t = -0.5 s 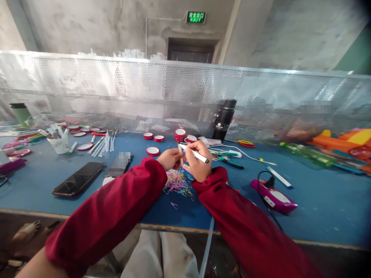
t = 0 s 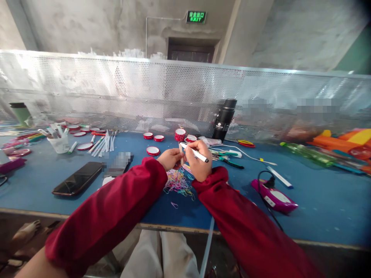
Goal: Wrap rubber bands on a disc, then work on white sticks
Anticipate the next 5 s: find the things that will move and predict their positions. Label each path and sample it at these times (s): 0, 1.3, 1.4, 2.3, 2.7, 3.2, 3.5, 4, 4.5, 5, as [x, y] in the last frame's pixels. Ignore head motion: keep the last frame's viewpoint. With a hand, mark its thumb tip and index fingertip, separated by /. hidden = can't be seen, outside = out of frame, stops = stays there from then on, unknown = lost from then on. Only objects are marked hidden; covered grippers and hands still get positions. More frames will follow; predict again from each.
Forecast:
white marker pen with black end: [195, 152] [196, 152] [196, 152] [198, 150] [199, 148] [196, 149] [199, 147] [202, 147] [201, 151] [198, 148]
small white stick: [181, 151] [181, 151] [181, 151] [181, 151] [176, 149] [178, 154] [180, 154] [179, 139] [178, 145] [165, 137]
left hand: [186, 154]/[185, 159] [186, 154]/[184, 159] [185, 154]/[184, 159] [185, 154]/[185, 160] [183, 149]/[182, 154] [183, 154]/[181, 157] [184, 155]/[185, 159] [181, 136]/[182, 140] [182, 142]/[183, 147] [166, 134]/[168, 136]
right hand: [188, 147]/[188, 148] [189, 147]/[189, 148] [188, 147]/[189, 148] [190, 144]/[191, 144] [192, 143]/[191, 139] [194, 144]/[191, 138] [195, 143]/[192, 137] [195, 143]/[194, 137] [199, 143]/[191, 139] [192, 145]/[188, 141]

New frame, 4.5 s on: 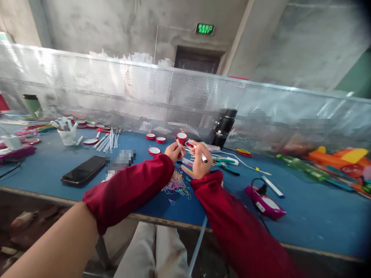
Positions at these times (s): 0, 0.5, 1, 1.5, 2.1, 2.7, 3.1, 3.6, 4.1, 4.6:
white marker pen with black end: [201, 153] [198, 150] [164, 177] [142, 179] [138, 186] [200, 146] [191, 146] [193, 149] [190, 153] [187, 154]
small white stick: [180, 147] [167, 138] [157, 129] [153, 127] [152, 128] [172, 148] [176, 146] [178, 154] [176, 152] [175, 150]
left hand: [183, 144]/[183, 148] [169, 136]/[170, 137] [159, 129]/[162, 128] [155, 126]/[157, 127] [154, 128]/[157, 127] [175, 145]/[175, 149] [181, 145]/[182, 146] [184, 152]/[182, 154] [180, 148]/[181, 152] [182, 149]/[180, 152]
right hand: [199, 146]/[192, 142] [192, 147]/[189, 143] [149, 186]/[156, 175] [128, 197]/[134, 182] [127, 204]/[128, 192] [202, 140]/[190, 137] [187, 143]/[186, 140] [188, 146]/[188, 142] [185, 147]/[187, 150] [181, 149]/[182, 152]

